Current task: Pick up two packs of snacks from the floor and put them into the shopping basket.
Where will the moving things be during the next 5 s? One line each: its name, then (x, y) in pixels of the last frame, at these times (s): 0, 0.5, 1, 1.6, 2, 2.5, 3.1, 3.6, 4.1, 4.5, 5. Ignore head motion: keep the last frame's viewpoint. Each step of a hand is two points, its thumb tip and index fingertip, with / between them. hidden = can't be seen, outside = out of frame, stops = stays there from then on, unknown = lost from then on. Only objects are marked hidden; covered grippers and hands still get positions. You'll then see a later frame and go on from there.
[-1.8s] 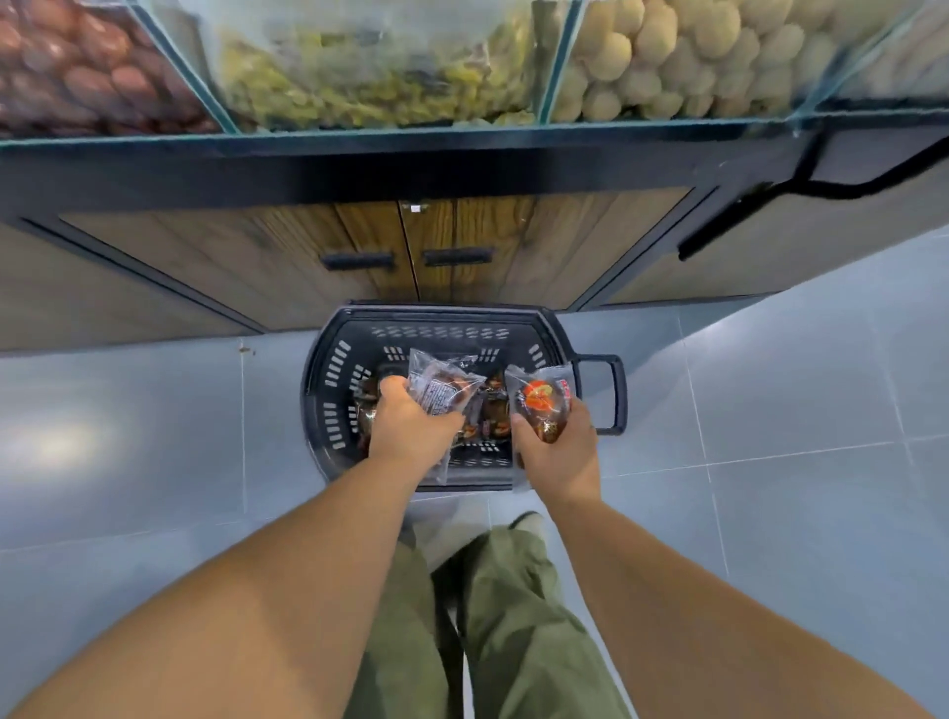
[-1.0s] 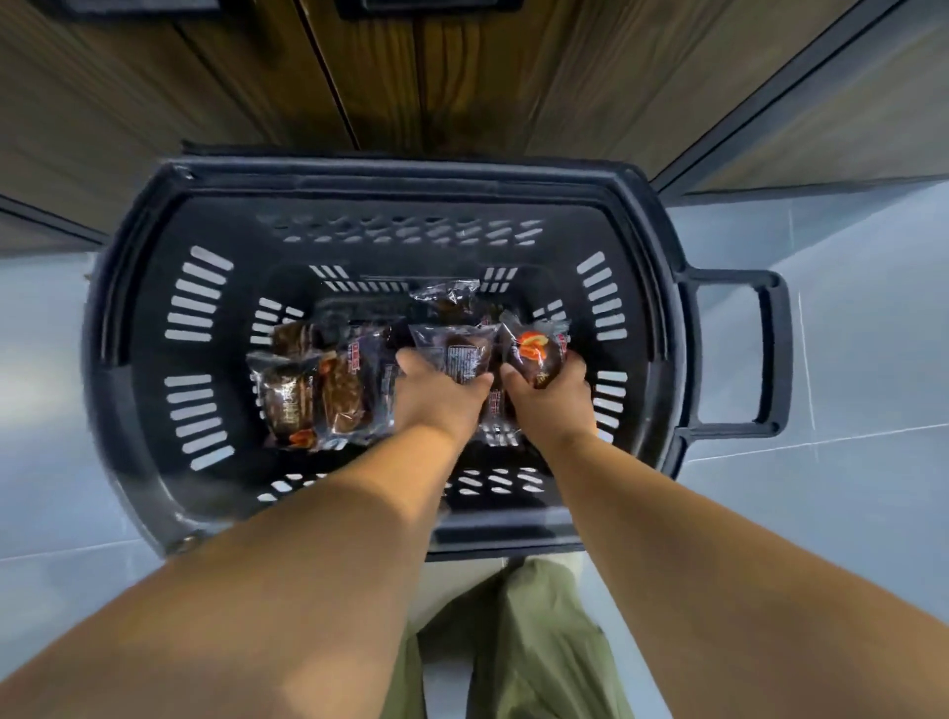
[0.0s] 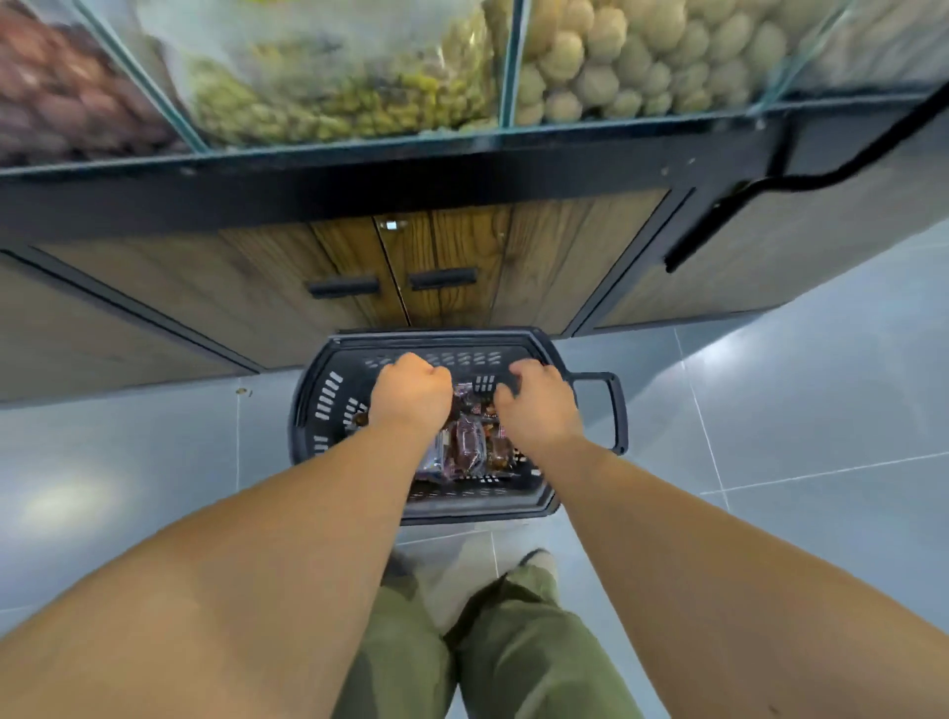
left hand: (430, 368)/(432, 386) (358, 480)/(368, 486) outside outside unknown
right hand: (501, 385)/(512, 366) (462, 434)/(489, 394) (118, 618)/(184, 524) outside outside unknown

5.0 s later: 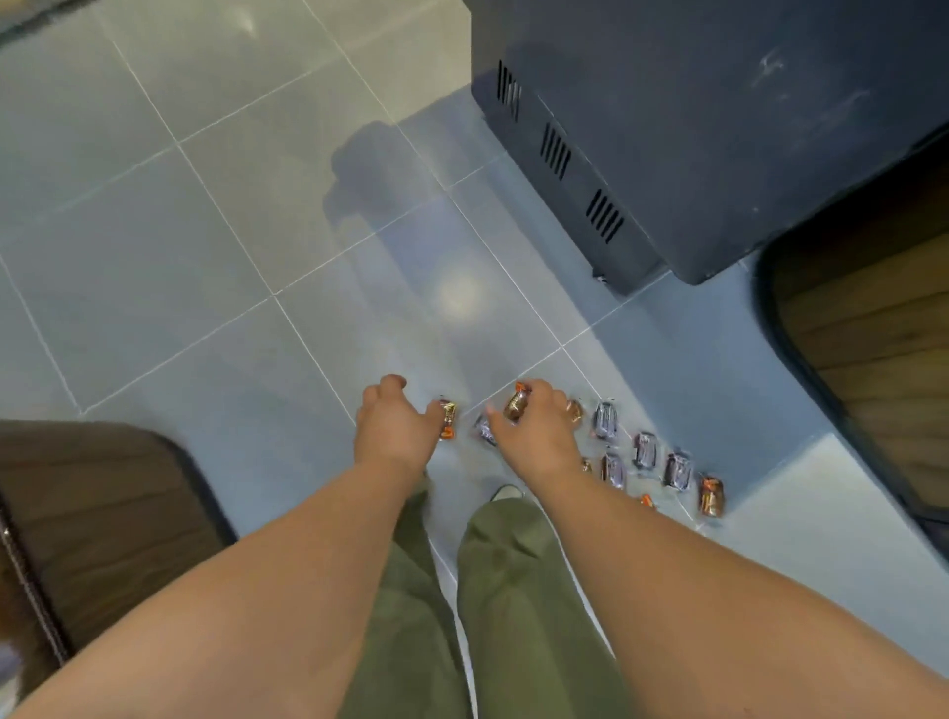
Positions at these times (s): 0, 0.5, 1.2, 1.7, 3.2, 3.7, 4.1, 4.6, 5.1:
brown snack pack with gold lettering: (446, 420) (446, 420) (446, 409) (447, 407) (546, 294) (693, 455) outside outside outside
dark snack pack with white print: (486, 428) (486, 428) (483, 427) (483, 422) (671, 413) (761, 630) outside outside outside
left hand: (431, 396)/(398, 377) (437, 392)/(419, 377) (454, 420)/(438, 397) (455, 420)/(431, 395) (545, 343)/(517, 293) (679, 514)/(664, 443) outside outside outside
right hand: (487, 404)/(522, 382) (483, 407)/(510, 383) (479, 436)/(490, 412) (477, 429)/(491, 410) (648, 415)/(710, 436) (763, 645)/(824, 700) outside outside outside

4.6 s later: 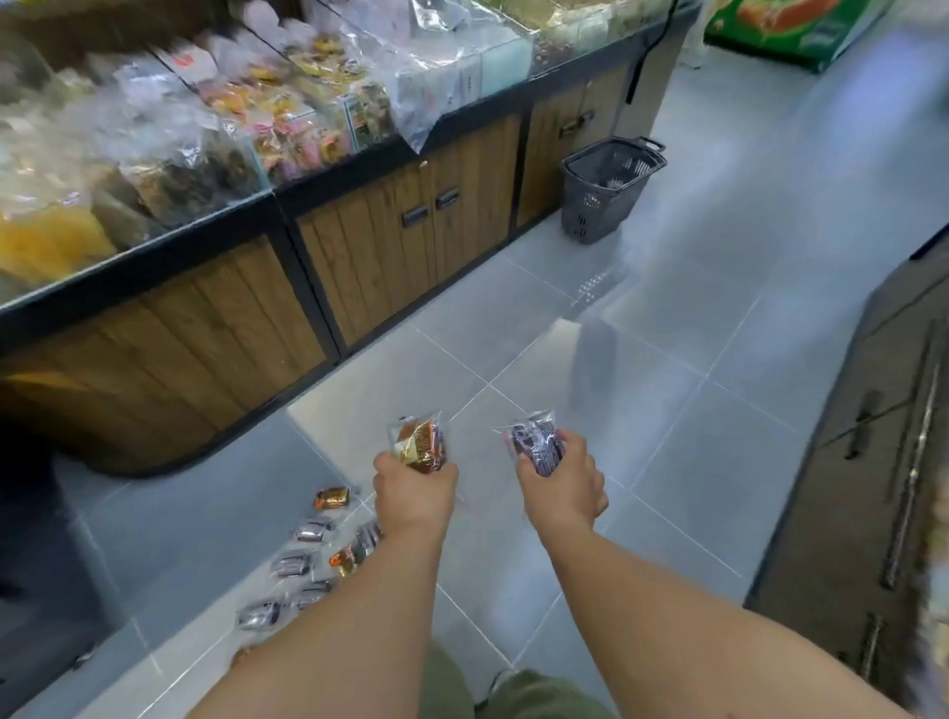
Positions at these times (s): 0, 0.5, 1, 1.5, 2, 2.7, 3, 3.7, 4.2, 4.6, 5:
brown snack pack with gold lettering: (420, 443) (482, 305) (534, 236) (601, 153) (619, 87) (645, 73) (628, 79) (612, 121) (601, 168) (600, 189) (610, 183)
dark snack pack with white print: (537, 442) (561, 316) (599, 260) (656, 163) (668, 104) (685, 77) (662, 76) (631, 113) (614, 165) (610, 188) (615, 190)
left hand: (448, 466)/(404, 459) (495, 332)/(464, 320) (543, 259)/(514, 253) (608, 173)/(582, 170) (624, 105)/(604, 101) (652, 85)/(631, 90) (635, 89)/(618, 96) (618, 127)/(603, 134) (609, 175)/(597, 177) (610, 192)/(593, 198) (600, 170)/(589, 175)
right hand: (524, 448)/(558, 432) (552, 319)/(582, 317) (591, 260)/(614, 263) (648, 162)/(666, 167) (660, 104)/(675, 109) (682, 77)/(692, 80) (660, 77)/(668, 79) (631, 114)/(634, 115) (613, 165)/(617, 167) (609, 189)/(615, 190) (615, 162)/(614, 165)

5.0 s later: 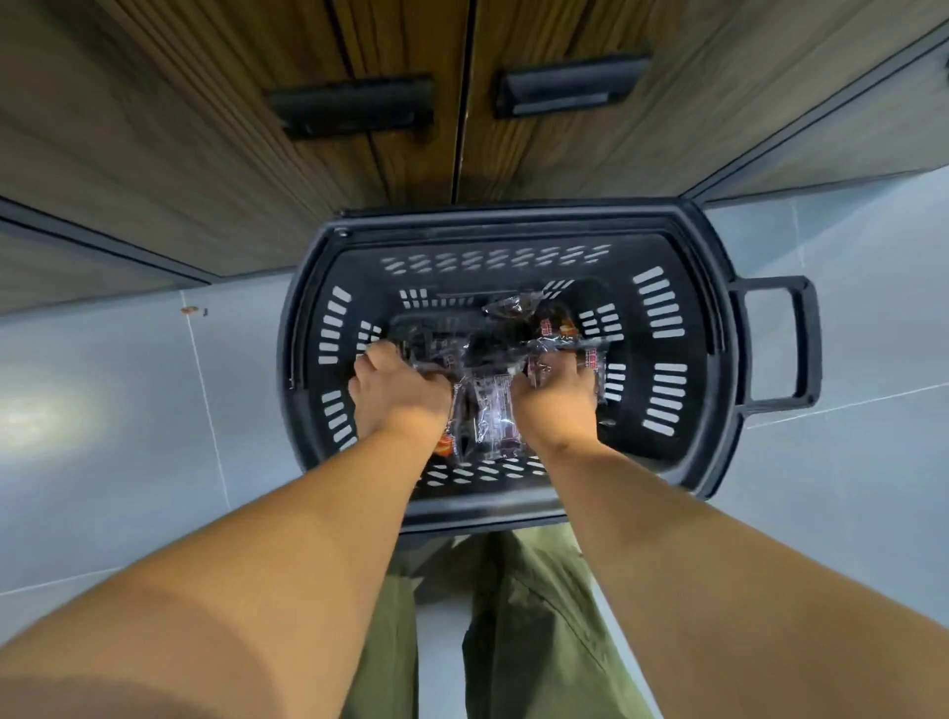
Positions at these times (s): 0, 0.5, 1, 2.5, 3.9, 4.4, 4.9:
left hand: (430, 368)/(391, 350) (414, 352)/(408, 364) unknown
right hand: (523, 374)/(543, 353) (605, 398)/(614, 357) unknown

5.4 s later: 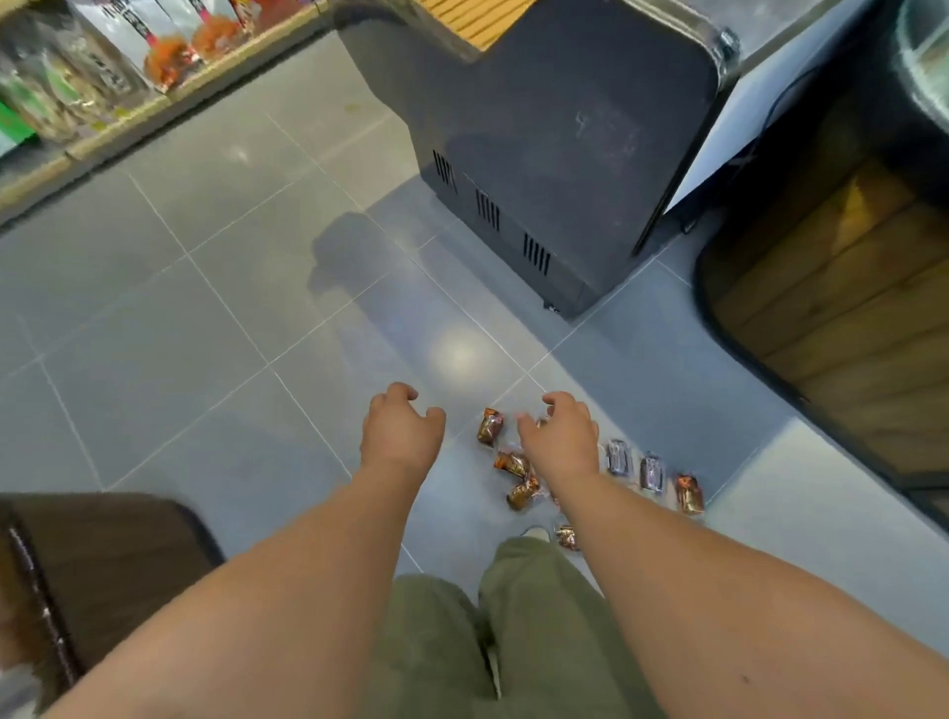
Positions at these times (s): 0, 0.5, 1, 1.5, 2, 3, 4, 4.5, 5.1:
brown snack pack with red logo: (491, 426) (491, 426) (491, 426) (492, 420) (488, 397) (544, 269) (610, 438) outside outside
brown snack pack with orange label: (512, 464) (512, 464) (512, 464) (503, 462) (525, 432) (667, 347) (655, 630) outside outside
left hand: (429, 406)/(411, 392) (471, 370)/(458, 357) (481, 420)/(468, 405) (499, 436)/(480, 416) (492, 410)/(478, 393) (550, 298)/(532, 287) (591, 472)/(593, 425) outside outside
right hand: (523, 410)/(544, 393) (513, 390)/(535, 382) (508, 442)/(531, 430) (503, 469)/(512, 447) (514, 437)/(538, 431) (635, 328)/(678, 352) (640, 591)/(661, 653) outside outside

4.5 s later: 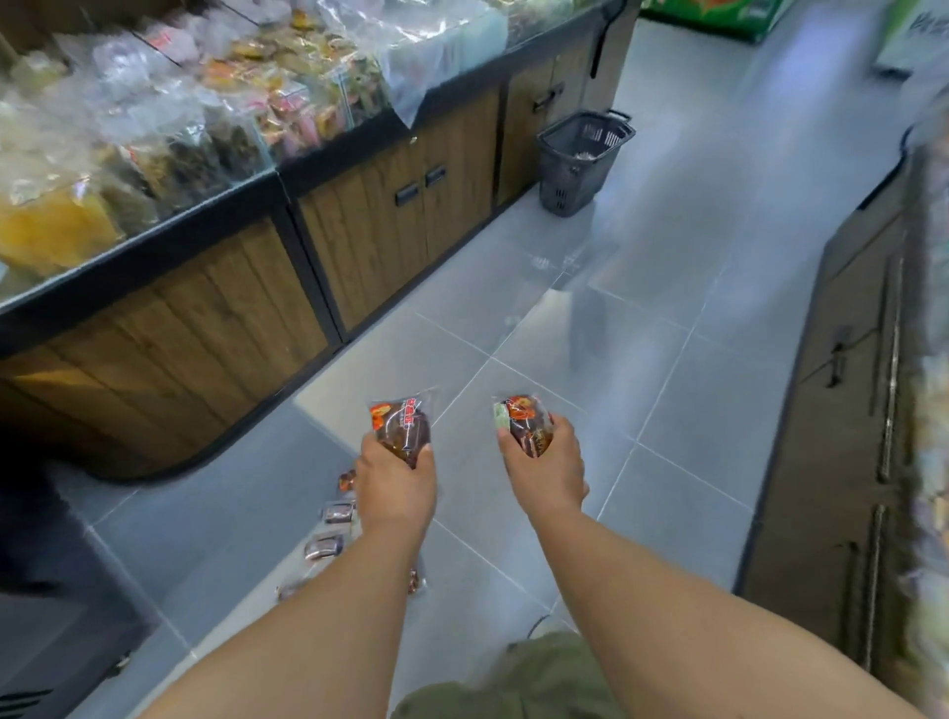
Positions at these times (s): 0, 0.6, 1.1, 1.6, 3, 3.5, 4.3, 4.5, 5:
brown snack pack with red logo: (402, 426) (564, 253) (582, 148) (633, 79) (633, 7) (618, 16) (598, 104) (597, 121) (597, 119)
brown snack pack with orange label: (525, 422) (645, 278) (651, 183) (688, 108) (658, 25) (636, 33) (602, 123) (599, 140) (596, 145)
left hand: (426, 442)/(385, 437) (564, 284)/(526, 280) (582, 183)/(551, 177) (629, 114)/(603, 112) (629, 39)/(612, 44) (615, 55)/(603, 54) (600, 133)/(591, 138) (601, 146)/(589, 154) (595, 144)/(589, 153)
right hand: (502, 420)/(542, 415) (627, 271)/(656, 278) (638, 174)/(662, 187) (677, 100)/(696, 113) (654, 24)/(660, 32) (631, 36)/(637, 37) (600, 127)/(605, 124) (597, 141)/(601, 142) (601, 142)/(600, 147)

